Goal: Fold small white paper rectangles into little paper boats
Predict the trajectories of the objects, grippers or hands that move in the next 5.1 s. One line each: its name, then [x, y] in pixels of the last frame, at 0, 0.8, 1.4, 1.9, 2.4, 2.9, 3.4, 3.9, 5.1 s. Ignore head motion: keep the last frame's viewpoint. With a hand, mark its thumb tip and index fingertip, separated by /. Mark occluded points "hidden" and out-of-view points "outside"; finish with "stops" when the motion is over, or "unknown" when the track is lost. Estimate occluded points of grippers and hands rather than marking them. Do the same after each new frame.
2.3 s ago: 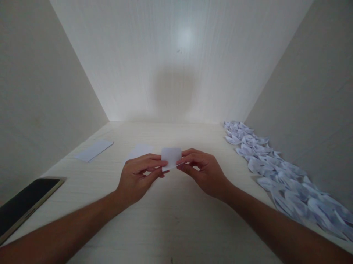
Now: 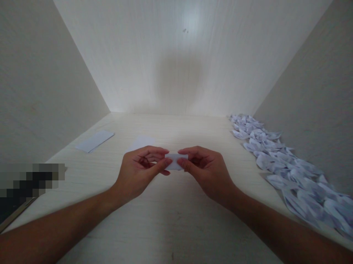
small white paper piece: [176, 161] [176, 163] [176, 162] [176, 162] [175, 169] [177, 166] [176, 166] [176, 169] [179, 177]
left hand: [172, 160]/[169, 154] [172, 160]/[170, 157] [173, 158]/[170, 153] [172, 157]/[170, 158] [178, 167]/[176, 169] [181, 172]/[178, 171] [174, 169]/[176, 170] [173, 173]/[173, 175] [176, 169]/[171, 173]
right hand: [177, 160]/[176, 154] [177, 161]/[176, 155] [178, 159]/[178, 155] [179, 159]/[178, 155] [175, 169]/[177, 175] [179, 163]/[178, 170] [179, 166]/[173, 169] [179, 168]/[174, 171] [176, 168]/[176, 175]

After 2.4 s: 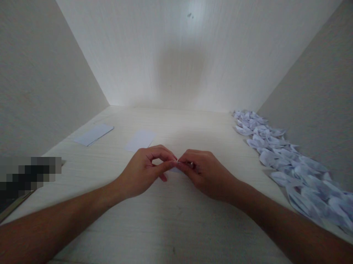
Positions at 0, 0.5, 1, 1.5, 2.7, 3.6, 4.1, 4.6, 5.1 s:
small white paper piece: [177, 164] [179, 161] [178, 161] [178, 164] [181, 172] [181, 167] [182, 160] [182, 159] [179, 164]
left hand: [180, 161]/[178, 164] [183, 167]/[180, 166] [176, 164]/[178, 165] [175, 168]/[176, 169] [178, 164]/[173, 168] [182, 167]/[173, 172] [180, 161]/[174, 172] [179, 161]/[172, 174] [178, 160]/[176, 148]
right hand: [177, 164]/[178, 170] [181, 158]/[180, 165] [182, 161]/[176, 164] [181, 163]/[176, 166] [178, 163]/[178, 170] [181, 156]/[181, 164] [184, 150]/[185, 158] [184, 149]/[186, 157] [179, 154]/[180, 159]

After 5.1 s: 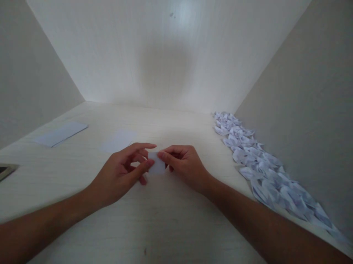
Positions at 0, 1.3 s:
small white paper piece: [157, 163] [155, 170]
left hand: [156, 160]/[155, 147] [157, 163]/[148, 163]
right hand: [155, 153]/[158, 159] [157, 161]/[158, 150]

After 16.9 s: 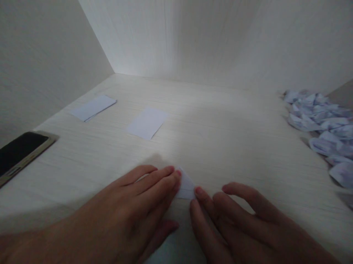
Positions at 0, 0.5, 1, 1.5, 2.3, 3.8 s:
small white paper piece: [183, 185] [178, 186] [175, 191] [217, 147] [222, 139] [226, 141]
left hand: [171, 213]/[185, 190] [181, 181]/[182, 182] [180, 191]/[183, 175] [228, 141]/[198, 137] [236, 147]/[217, 125] [238, 153]/[224, 146]
right hand: [209, 218]/[192, 210] [198, 229]/[203, 214] [201, 215]/[206, 205] [221, 154]/[227, 131] [229, 146]/[225, 126] [231, 151]/[227, 147]

